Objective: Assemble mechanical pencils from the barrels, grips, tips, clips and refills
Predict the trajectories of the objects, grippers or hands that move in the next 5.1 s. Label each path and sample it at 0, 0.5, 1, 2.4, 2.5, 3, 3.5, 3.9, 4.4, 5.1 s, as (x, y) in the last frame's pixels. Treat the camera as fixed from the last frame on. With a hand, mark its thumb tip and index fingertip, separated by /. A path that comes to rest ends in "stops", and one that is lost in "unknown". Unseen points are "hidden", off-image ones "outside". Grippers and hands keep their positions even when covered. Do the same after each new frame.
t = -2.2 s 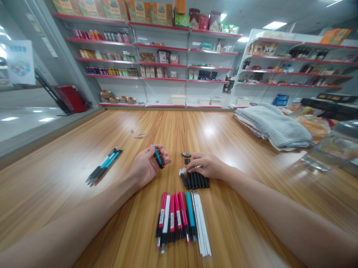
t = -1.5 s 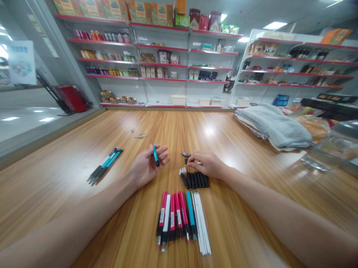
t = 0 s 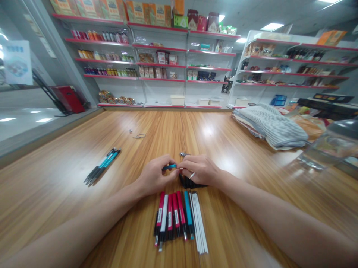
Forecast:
thin white refill: (192, 175) (198, 174) (204, 165) (196, 161) (196, 161) (194, 167) (186, 157) (180, 162) (178, 163) (176, 164)
right hand: (183, 171)/(179, 169) (185, 169)/(178, 165) (194, 155)/(186, 158) (198, 150)/(183, 162) (197, 151)/(183, 162) (186, 165)/(176, 163) (190, 157)/(190, 161) (185, 164)/(186, 167) (199, 148)/(196, 156) (197, 158)/(195, 157)

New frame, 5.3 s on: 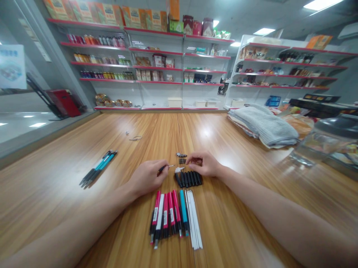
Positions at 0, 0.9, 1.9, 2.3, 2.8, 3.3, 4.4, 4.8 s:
black pencil grip: (183, 179) (177, 176) (180, 158) (177, 158) (178, 158) (202, 151) (189, 157) (194, 161)
left hand: (168, 169)/(168, 171) (165, 166)/(166, 168) (166, 166)/(167, 168) (168, 164)/(170, 164) (169, 166)/(170, 165) (167, 167)/(167, 170) stops
right hand: (190, 165)/(187, 165) (172, 180)/(182, 178) (183, 160)/(181, 158) (182, 161)/(179, 157) (183, 159)/(180, 157) (202, 150)/(200, 151) (188, 161)/(187, 160) (186, 163)/(187, 163)

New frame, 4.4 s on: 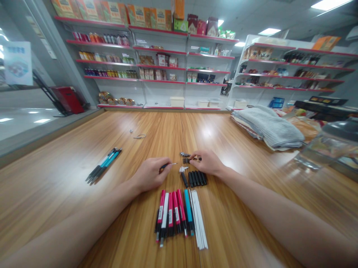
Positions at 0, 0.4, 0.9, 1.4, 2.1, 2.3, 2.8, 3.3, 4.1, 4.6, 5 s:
black pencil grip: (193, 157) (199, 161) (195, 165) (195, 166) (192, 170) (193, 164) (193, 159) (182, 164) (182, 162) stops
left hand: (172, 166)/(171, 169) (172, 167)/(171, 170) (173, 169)/(173, 170) (173, 169)/(174, 171) (176, 170)/(179, 168) (176, 171)/(178, 170) (174, 171)/(175, 171) (176, 171)/(179, 169) (180, 170)/(180, 167) (176, 167)/(177, 161) (176, 167)/(178, 164)
right hand: (192, 161)/(191, 160) (190, 163)/(190, 163) (187, 165)/(187, 164) (187, 166)/(187, 165) (182, 168)/(182, 166) (184, 162)/(183, 163) (190, 150)/(187, 159) (184, 155)/(179, 161) (181, 162)/(178, 156) (188, 162)/(183, 158) (186, 164)/(182, 154)

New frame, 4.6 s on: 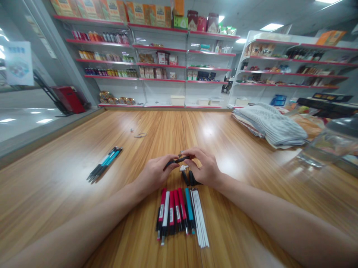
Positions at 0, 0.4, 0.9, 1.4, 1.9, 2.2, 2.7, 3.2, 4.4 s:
left hand: (177, 165)/(178, 160) (177, 166)/(179, 162) (176, 166)/(178, 163) (177, 166)/(179, 162) (177, 166)/(180, 161) (178, 167)/(179, 163) (177, 169)/(179, 167) (178, 166)/(177, 163) (175, 163)/(171, 168)
right hand: (189, 160)/(183, 156) (187, 162)/(183, 152) (187, 163)/(184, 150) (186, 163)/(183, 151) (186, 163)/(181, 154) (185, 164)/(180, 156) (185, 164)/(177, 158) (200, 147)/(194, 146) (197, 170)/(196, 170)

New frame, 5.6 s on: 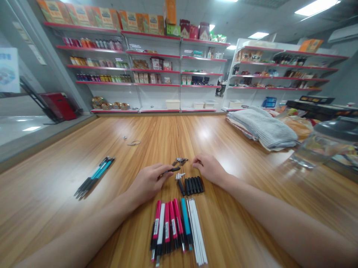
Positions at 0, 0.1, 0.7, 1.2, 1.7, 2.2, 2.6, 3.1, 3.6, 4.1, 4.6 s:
teal pencil barrel with black clip: (165, 172) (168, 173) (172, 174) (170, 172) (172, 173) (175, 171) (172, 170) (173, 164) (175, 165) (177, 167) (175, 168)
black pencil grip: (175, 169) (176, 171) (179, 172) (178, 171) (180, 172) (182, 170) (182, 170) (187, 165) (188, 164) (191, 165) (191, 165)
small silver pencil tip: (193, 163) (191, 165) (188, 168) (184, 171) hidden hidden hidden hidden hidden hidden hidden
left hand: (171, 174)/(176, 170) (172, 175)/(178, 170) (173, 179)/(179, 169) (174, 177)/(177, 173) (174, 175)/(176, 172) (177, 174)/(181, 169) (177, 173)/(177, 169) (166, 164)/(163, 171) (165, 164)/(166, 166) (168, 167)/(169, 165) (167, 164)/(171, 168)
right hand: (194, 164)/(194, 165) (194, 163)/(193, 165) (186, 175)/(184, 172) (188, 171)/(183, 170) (187, 172)/(193, 178) (189, 170)/(195, 176) (190, 169)/(196, 176) (196, 165)/(201, 173) (196, 164)/(199, 171) (199, 162)/(203, 174) (200, 164)/(206, 174)

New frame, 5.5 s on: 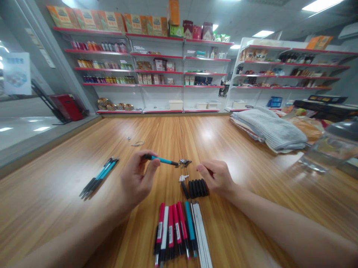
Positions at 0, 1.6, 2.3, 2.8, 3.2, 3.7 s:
teal pencil barrel with black clip: (158, 159) (94, 162) (100, 167) (99, 168) (97, 167) (95, 168)
black pencil grip: (174, 163) (79, 174) (87, 183) (84, 184) (85, 183) (81, 183)
small silver pencil tip: (179, 165) (69, 181) (80, 191) (76, 192) (79, 191) (74, 192)
left hand: (159, 161)/(157, 155) (104, 160)/(99, 157) (101, 170)/(105, 164) (105, 163)/(97, 161) (101, 169)/(101, 167) (102, 169)/(100, 166)

